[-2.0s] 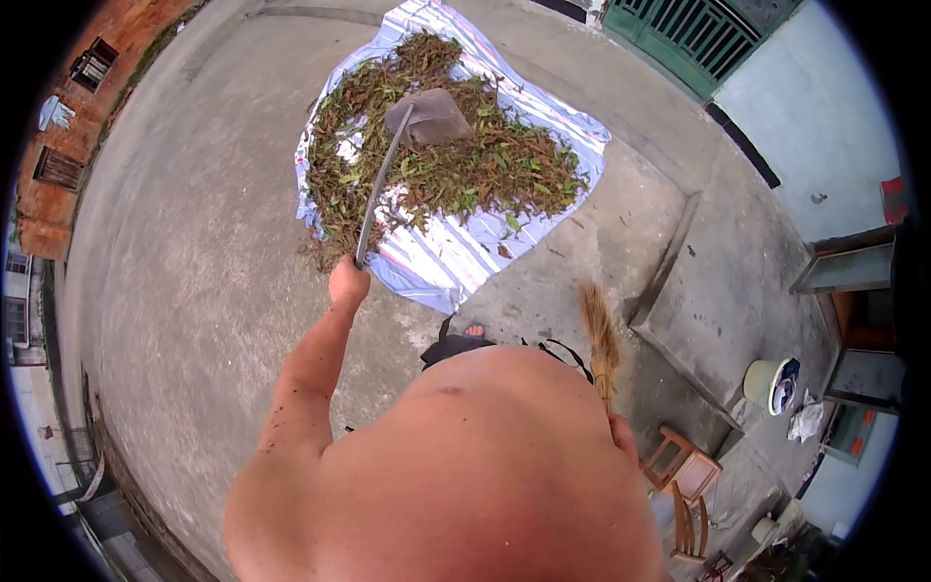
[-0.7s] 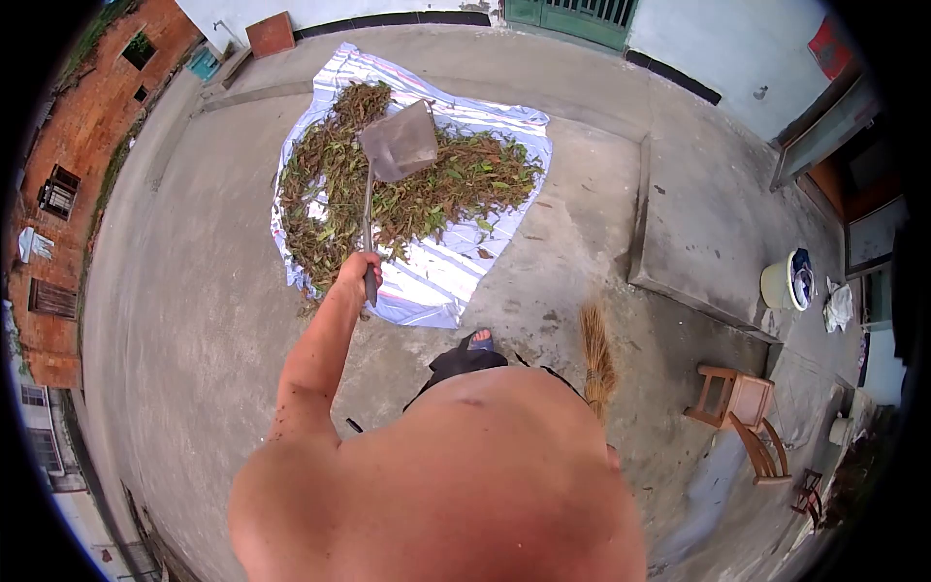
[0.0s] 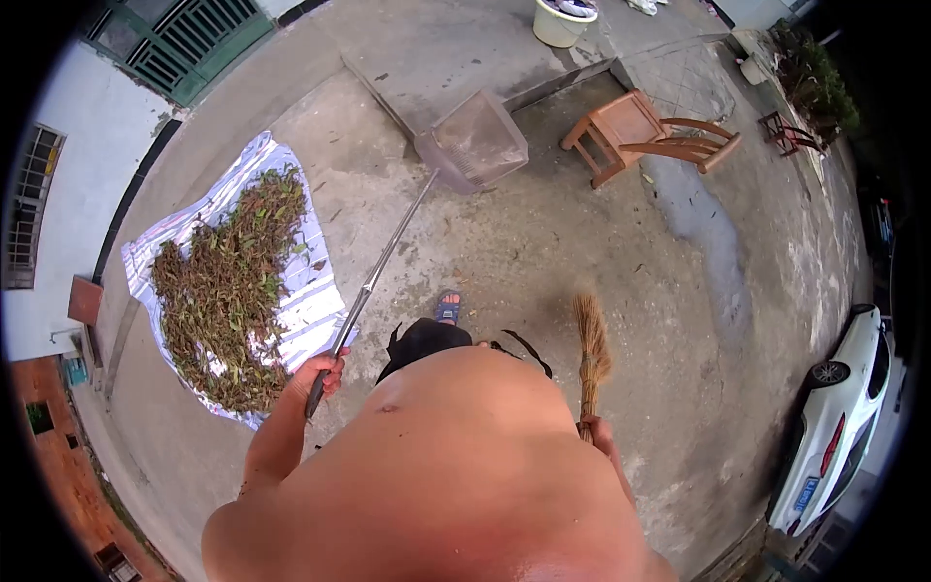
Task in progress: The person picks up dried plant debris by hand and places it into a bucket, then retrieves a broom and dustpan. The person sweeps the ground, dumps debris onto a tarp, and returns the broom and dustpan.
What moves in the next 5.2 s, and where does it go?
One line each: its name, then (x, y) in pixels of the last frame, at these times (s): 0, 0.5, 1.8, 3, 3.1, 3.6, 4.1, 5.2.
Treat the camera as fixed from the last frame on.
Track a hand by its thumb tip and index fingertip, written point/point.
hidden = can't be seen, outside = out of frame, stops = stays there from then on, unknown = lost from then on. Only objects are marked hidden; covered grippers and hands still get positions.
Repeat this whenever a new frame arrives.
translucent gray long-handled dustpan: (468, 145) (699, 299) (780, 219) (831, 190) (835, 193) (847, 199) (847, 189) (854, 188)
straw hand broom: (592, 361) (618, 416) (745, 392) (822, 283) (827, 279) (846, 269) (848, 253) (857, 242)
left hand: (333, 361)/(346, 354) (466, 275)/(476, 283) (767, 215)/(766, 218) (828, 185)/(828, 189) (832, 189)/(832, 192) (845, 194)/(845, 197) (847, 189)/(846, 191) (854, 182)/(854, 184)
right hand: (583, 418)/(579, 419) (585, 448)/(581, 448) (730, 400)/(726, 400) (822, 296)/(820, 296) (828, 292)/(827, 292) (845, 275)/(844, 275) (849, 260)/(848, 260) (858, 244)/(857, 245)

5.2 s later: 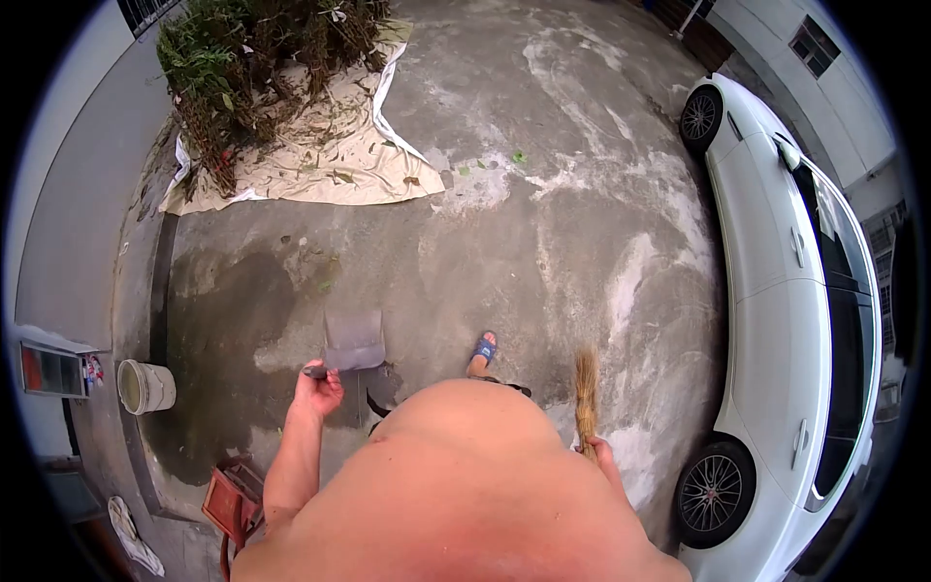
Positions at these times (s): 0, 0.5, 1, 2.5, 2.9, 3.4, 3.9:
translucent gray long-handled dustpan: (354, 340) (418, 154) (438, 64) outside outside outside outside
straw hand broom: (586, 403) (614, 235) (582, 127) outside outside outside outside
left hand: (318, 360)/(327, 369) (390, 138)/(400, 147) (425, 42)/(430, 45) outside outside outside outside
right hand: (588, 435)/(584, 437) (617, 244)/(613, 249) (588, 127)/(586, 132) outside outside outside outside

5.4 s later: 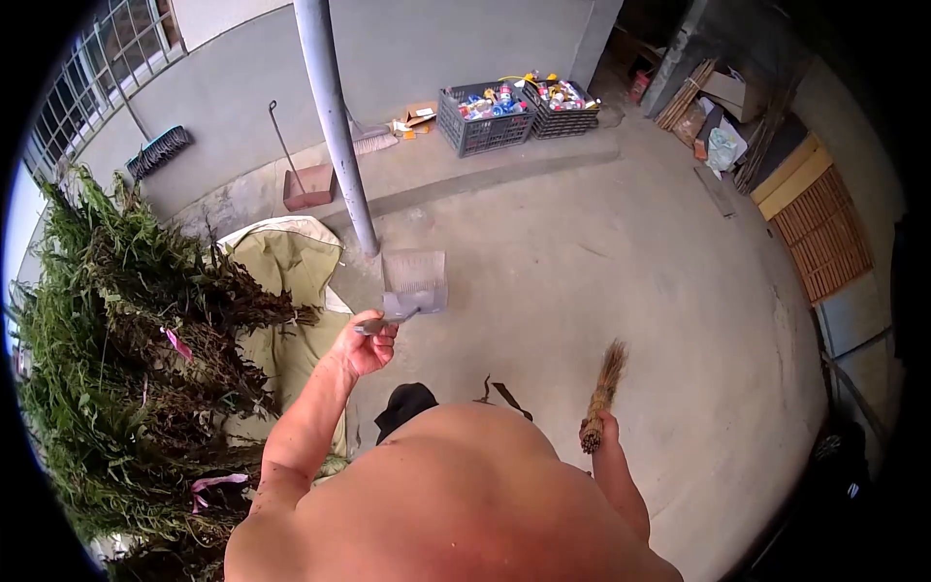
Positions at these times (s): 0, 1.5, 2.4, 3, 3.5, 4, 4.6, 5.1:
translucent gray long-handled dustpan: (413, 285) (422, 86) (400, 115) hidden hidden hidden hidden hidden
straw hand broom: (604, 393) (525, 87) (525, 87) (525, 87) (525, 87) hidden hidden hidden
left hand: (379, 315)/(393, 326) (416, 62)/(428, 67) (374, 237)/(381, 239) (504, 405)/(510, 401) (553, 465)/(556, 457) (516, 581)/(517, 577) outside unknown
right hand: (597, 413)/(592, 414) (463, 101)/(467, 104) (434, 152)/(438, 154) (324, 268)/(325, 266) (310, 450)/(310, 447) (306, 568)/(306, 563) outside outside

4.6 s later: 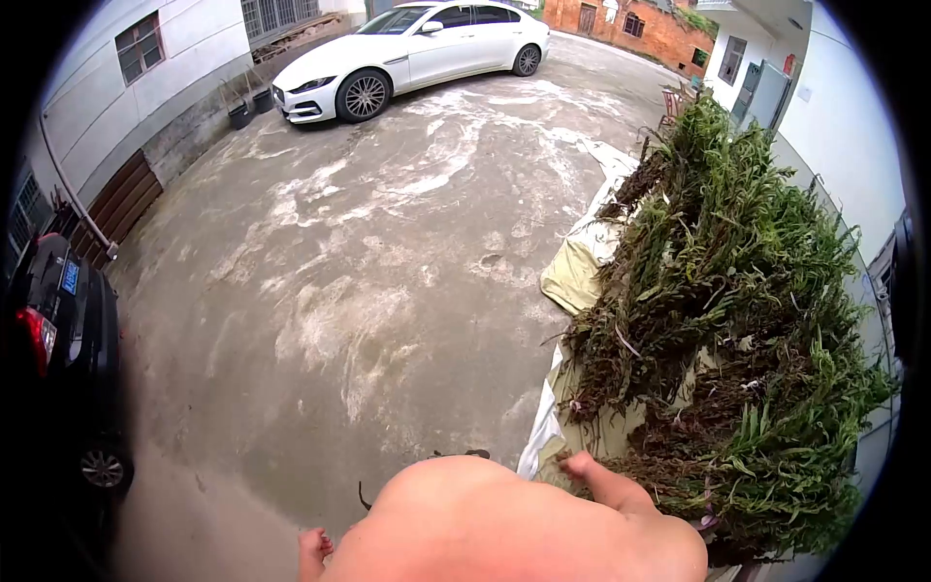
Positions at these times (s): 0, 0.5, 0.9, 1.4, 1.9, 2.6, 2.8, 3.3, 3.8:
left hand: (323, 529)/(324, 531) (344, 291)/(343, 295) (353, 251)/(353, 256) (410, 126)/(411, 127) (437, 117)/(436, 119) (502, 72)/(500, 74) (504, 76)/(502, 78) (546, 66)/(545, 67) (589, 71)/(588, 72)
right hand: (558, 464)/(563, 469) (540, 340)/(542, 345) (530, 210)/(531, 216) (521, 195)/(521, 198) (541, 112)/(541, 117) (585, 74)/(584, 76) (589, 66)/(588, 68) (590, 99)/(589, 100) (633, 90)/(633, 92)

